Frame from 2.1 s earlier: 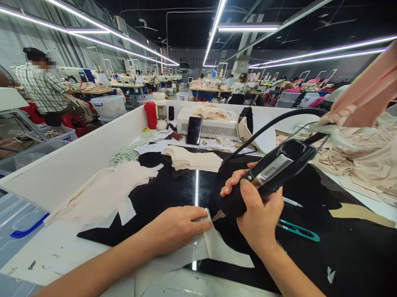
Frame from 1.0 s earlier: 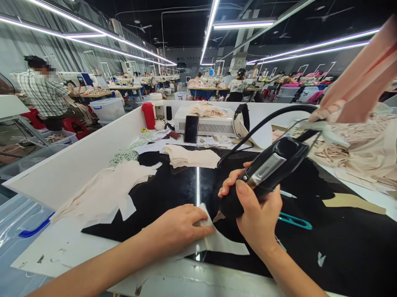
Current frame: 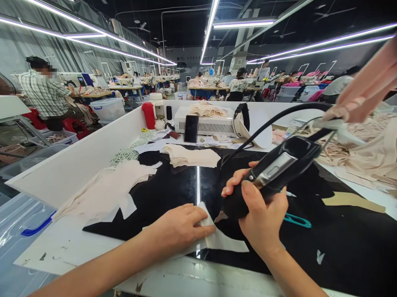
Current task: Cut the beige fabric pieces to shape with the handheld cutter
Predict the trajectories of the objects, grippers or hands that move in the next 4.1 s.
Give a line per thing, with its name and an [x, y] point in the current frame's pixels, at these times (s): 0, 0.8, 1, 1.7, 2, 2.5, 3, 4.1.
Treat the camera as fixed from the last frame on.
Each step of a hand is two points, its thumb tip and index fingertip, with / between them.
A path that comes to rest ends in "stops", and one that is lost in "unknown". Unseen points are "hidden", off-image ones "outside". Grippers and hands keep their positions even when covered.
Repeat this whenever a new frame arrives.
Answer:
black handheld electric cutter: [272, 173] [308, 189] [321, 199] [319, 195] [304, 188] [302, 188] [294, 180] [317, 164]
beige fabric piece: [212, 236] [202, 224] [195, 219] [192, 216] [192, 216] [191, 217] [190, 217] [197, 230]
teal thread snips: [293, 219] [293, 219] [293, 219] [293, 219] [293, 219] [293, 219] [293, 219] [284, 214]
left hand: [204, 228]/[213, 229] [204, 234]/[218, 235] [213, 245]/[223, 245] [210, 245]/[222, 243] [214, 245]/[222, 241] [217, 247]/[225, 243] [218, 250]/[227, 242] [199, 209]/[195, 211]
right hand: [237, 178]/[249, 169] [268, 193]/[277, 180] [274, 203]/[283, 187] [271, 199]/[281, 185] [260, 193]/[271, 179] [258, 191]/[270, 179] [251, 186]/[264, 174] [277, 215]/[274, 198]

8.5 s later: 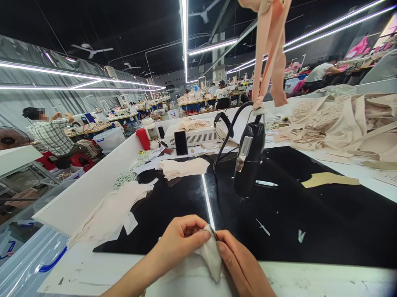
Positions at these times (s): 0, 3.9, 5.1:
beige fabric piece: [198, 262] [185, 175] [185, 169]
left hand: [217, 233]/[210, 238] [173, 160]/[174, 167] [137, 186]/[134, 183]
right hand: [217, 238]/[209, 250] [193, 172]/[195, 173] [199, 171]/[198, 170]

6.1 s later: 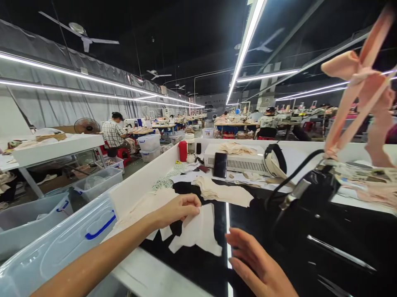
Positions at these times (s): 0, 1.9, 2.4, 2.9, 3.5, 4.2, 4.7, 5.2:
black handheld electric cutter: [304, 208] hidden hidden [346, 213] [341, 234] [346, 241] [342, 241] [391, 270]
beige fabric piece: [198, 229] hidden [212, 246] stops

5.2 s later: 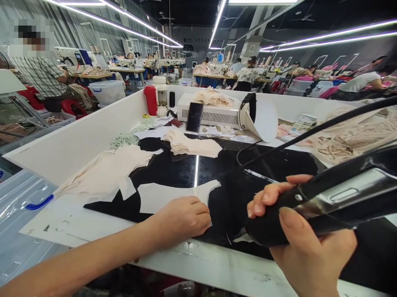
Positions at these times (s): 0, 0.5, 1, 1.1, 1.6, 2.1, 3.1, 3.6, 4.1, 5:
black handheld electric cutter: [332, 198] [297, 183] [292, 181] [292, 181] [293, 181] [294, 181] [294, 180] [294, 181] [301, 178] [287, 179]
left hand: [211, 223]/[206, 225] [211, 221]/[208, 225] [211, 224]/[208, 225] [210, 225]/[209, 225] [208, 214]/[209, 216] [206, 226]/[209, 224] [205, 230]/[210, 222] [205, 229]/[207, 221] [204, 227]/[208, 221] [202, 226]/[205, 221]
right hand: [276, 200]/[288, 183] [246, 189]/[261, 173] [241, 188]/[257, 172] [239, 188]/[256, 172] [243, 190]/[258, 173] [241, 189]/[258, 173] [241, 188]/[260, 174] [241, 188]/[258, 173] [247, 184]/[266, 171] [238, 185]/[255, 171]

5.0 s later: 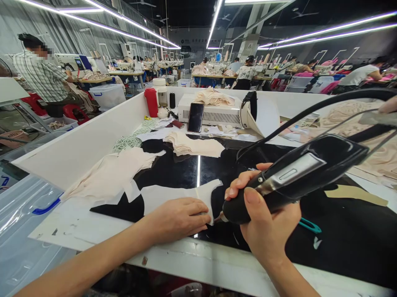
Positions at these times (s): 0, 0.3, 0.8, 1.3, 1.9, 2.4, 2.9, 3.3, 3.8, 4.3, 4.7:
black handheld electric cutter: [293, 177] [290, 175] [286, 177] [312, 167] [281, 158] [279, 158] [280, 157] [278, 157] [281, 162] [296, 168] [302, 159]
beige fabric piece: [181, 197] [181, 197] [182, 198] [181, 205] [174, 209] [173, 208] [172, 208] [172, 208] [171, 208] [179, 209] [181, 208]
left hand: [208, 226]/[210, 221] [208, 226]/[211, 221] [208, 226]/[212, 221] [200, 240]/[205, 235] [220, 219]/[223, 211] [215, 215]/[220, 206] [215, 215]/[219, 206] [215, 217]/[220, 206] [214, 215]/[219, 205] [207, 216]/[213, 211] [209, 216]/[214, 212]
right hand: [242, 184]/[259, 169] [241, 181]/[260, 170] [235, 181]/[254, 171] [259, 169]/[277, 160] [243, 160]/[261, 156] [242, 160]/[259, 157] [243, 159]/[261, 155] [244, 160]/[259, 156] [244, 164]/[261, 160] [252, 169]/[272, 159] [259, 162]/[275, 154]

